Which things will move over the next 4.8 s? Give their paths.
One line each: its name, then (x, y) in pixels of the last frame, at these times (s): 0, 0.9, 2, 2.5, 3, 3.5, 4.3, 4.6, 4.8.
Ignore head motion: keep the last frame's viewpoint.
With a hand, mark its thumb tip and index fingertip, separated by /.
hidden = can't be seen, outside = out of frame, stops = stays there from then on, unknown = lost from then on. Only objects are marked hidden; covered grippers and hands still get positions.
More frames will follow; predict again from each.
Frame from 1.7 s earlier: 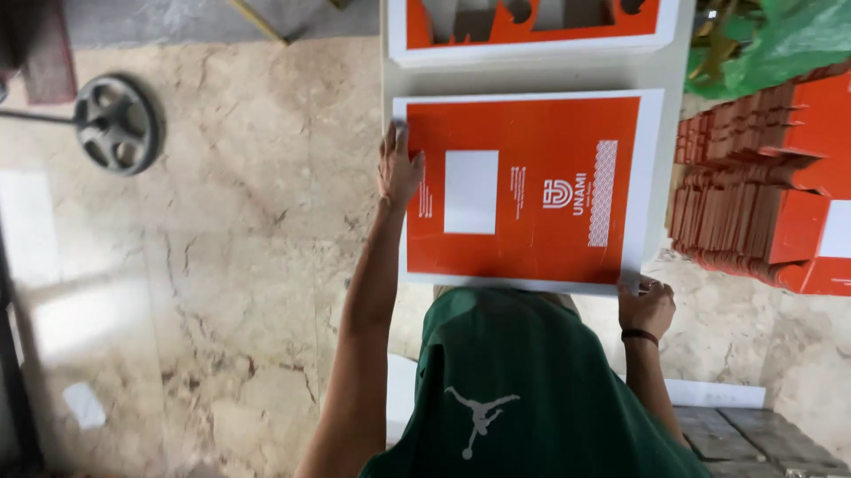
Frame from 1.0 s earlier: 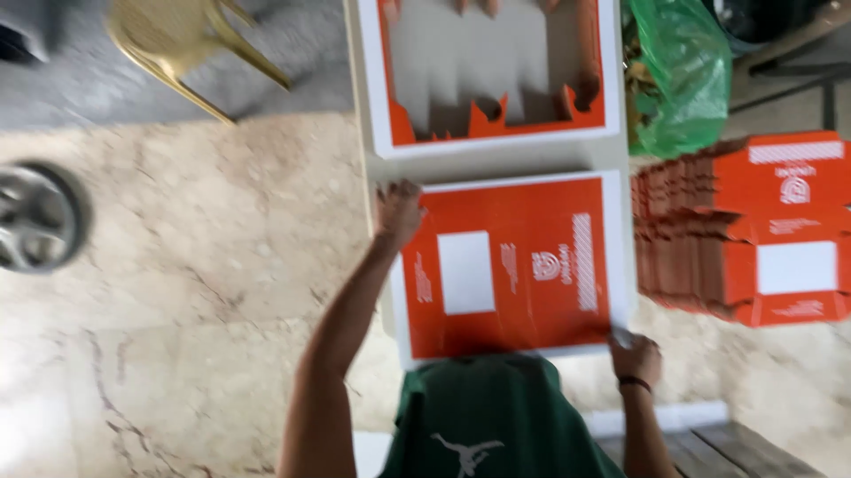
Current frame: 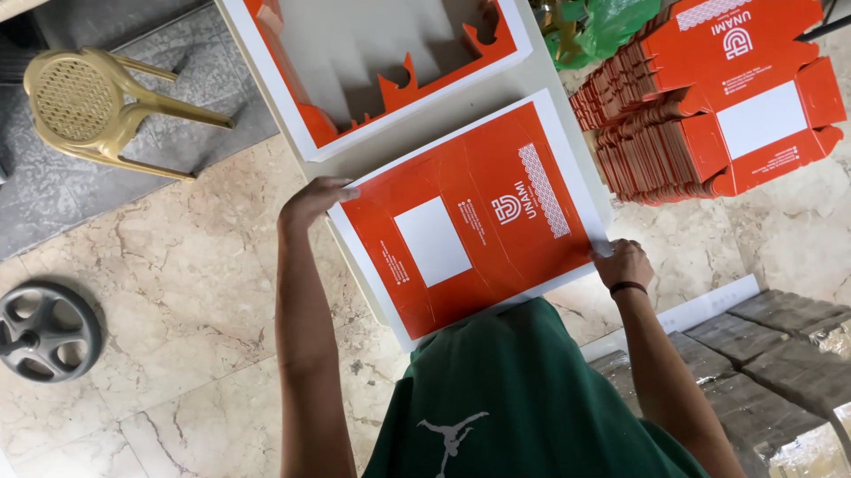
orange printed die-cut cardboard sheets: (473, 220) (476, 225) (460, 268) (479, 248) stops
left hand: (354, 194)/(352, 188) (406, 319)/(387, 307) (393, 360)/(377, 350) (485, 309)/(449, 284) (579, 260)/(544, 209) (577, 261)/(546, 205) (411, 333)/(390, 312) (508, 269)/(494, 233) (544, 246)/(537, 190)
right hand: (589, 252)/(611, 249) (595, 255)/(609, 245) (577, 296)/(575, 294) (602, 282)/(597, 285) (599, 283)/(612, 300) (618, 284)/(615, 293) (610, 269)/(612, 281) (606, 232)/(611, 245) (576, 205)/(580, 209)

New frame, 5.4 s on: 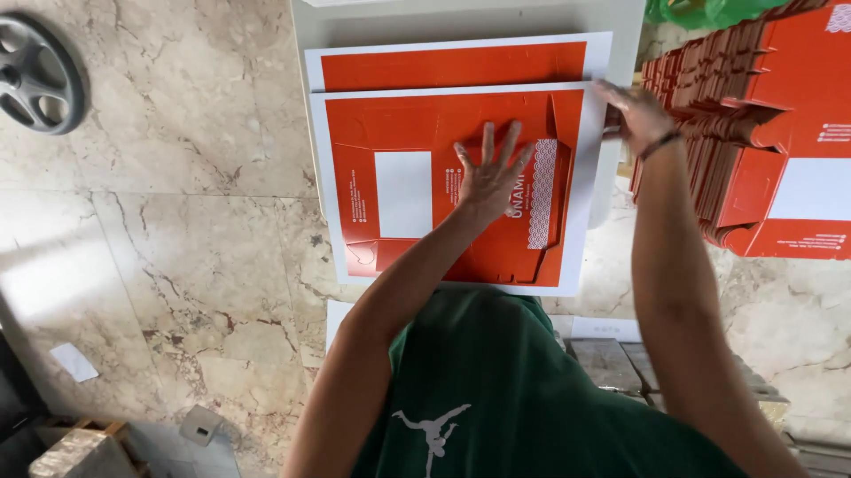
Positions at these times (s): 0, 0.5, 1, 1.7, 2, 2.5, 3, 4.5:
left hand: (496, 192)/(535, 145) (508, 202)/(532, 145) (492, 195)/(536, 148) (491, 250)/(521, 195) (500, 251)/(524, 195) (461, 260)/(504, 217) (457, 242)/(510, 222) (447, 247)/(475, 214)
right hand: (590, 91)/(594, 101) (525, 127)/(548, 108) (598, 109)/(599, 113) (520, 269)/(515, 266) (527, 272)/(522, 266) (481, 267)/(473, 265) (486, 273)/(488, 270) (485, 280)/(483, 278)

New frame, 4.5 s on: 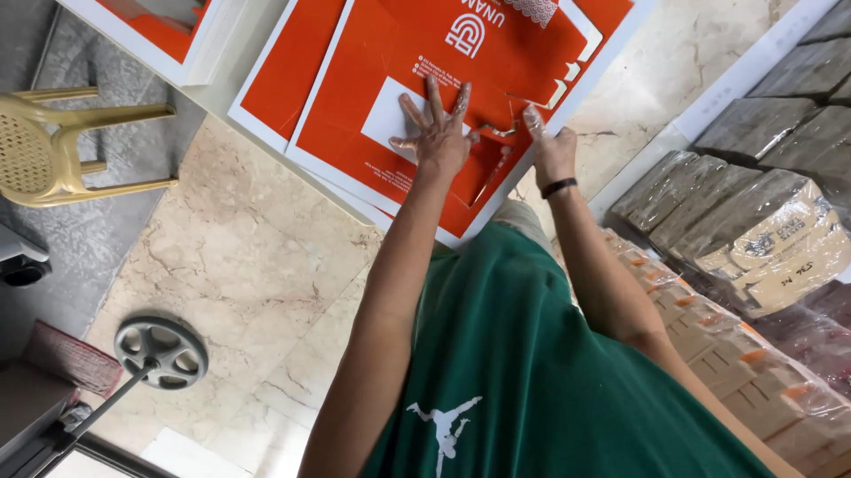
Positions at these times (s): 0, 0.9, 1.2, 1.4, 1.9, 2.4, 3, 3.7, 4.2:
orange printed die-cut cardboard sheets: (445, 73) (451, 69) (453, 65) (460, 52) (460, 68) (464, 63) (455, 116) (438, 123) (428, 103)
left hand: (474, 137)/(464, 83) (474, 190)/(446, 126) (466, 187)/(448, 119) (449, 181)/(434, 120) (443, 178)/(422, 111) (371, 116)/(333, 87) (446, 241)/(445, 233) (458, 210)/(468, 207) (521, 195)/(520, 194)
right hand: (525, 112)/(524, 118) (485, 181)/(496, 202) (493, 177)/(492, 190) (481, 192)/(481, 189) (468, 210)/(472, 203) (492, 162)/(498, 165) (567, 92)/(585, 75) (563, 34)/(588, 19) (534, 31)/(553, 35)

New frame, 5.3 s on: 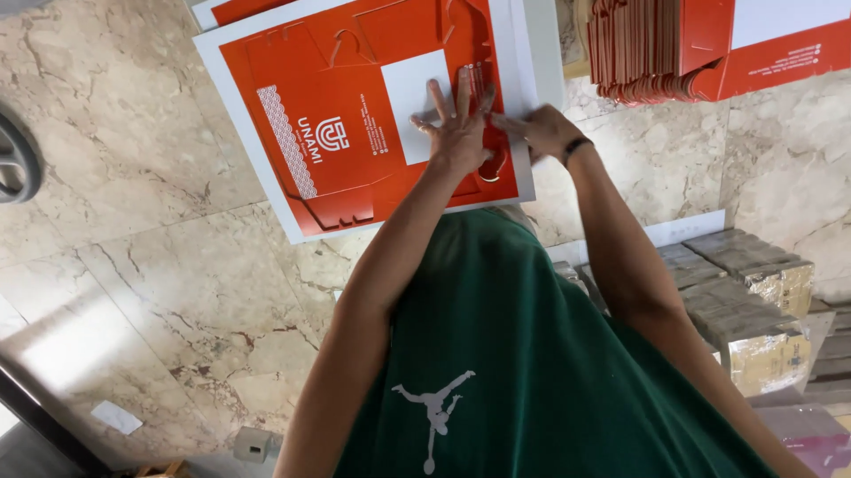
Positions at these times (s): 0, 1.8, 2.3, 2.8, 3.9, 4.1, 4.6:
orange printed die-cut cardboard sheets: (370, 117) (402, 106) (404, 120) (381, 124) stops
left hand: (487, 157)/(490, 89) (489, 141)/(488, 93) (483, 114)/(471, 83) (497, 137)/(476, 61) (400, 187)/(402, 122) (401, 181)/(403, 120) (395, 180)/(407, 121)
right hand: (493, 123)/(515, 143) (512, 150)/(519, 147) (505, 172)/(517, 171) (493, 164)/(498, 163) (415, 195)/(413, 198) (422, 191)/(423, 191) (418, 194)/(413, 224)

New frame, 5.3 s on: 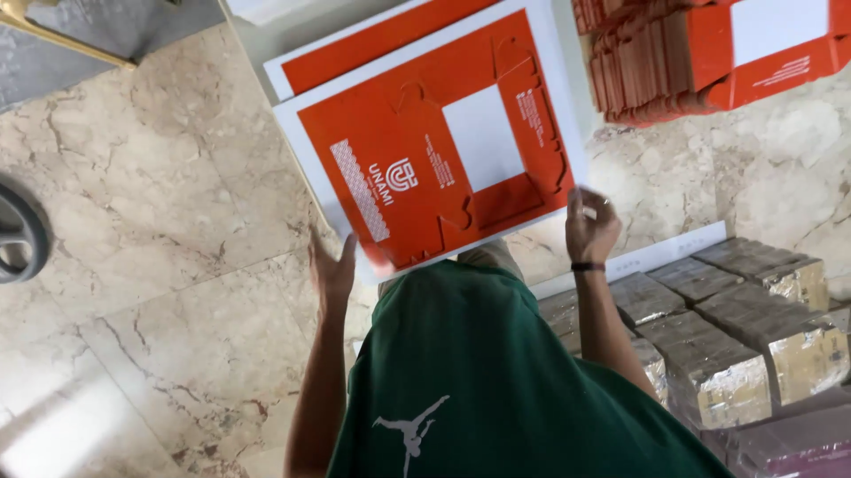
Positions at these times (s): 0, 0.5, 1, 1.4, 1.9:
left hand: (361, 230)/(312, 218) (367, 226)/(325, 237) (361, 237)/(323, 232) (352, 235)/(318, 227) (347, 245)/(312, 238)
right hand: (565, 189)/(569, 193) (553, 146)/(584, 135) (545, 123)/(568, 103) (555, 118)/(572, 98) (558, 107)/(581, 83)

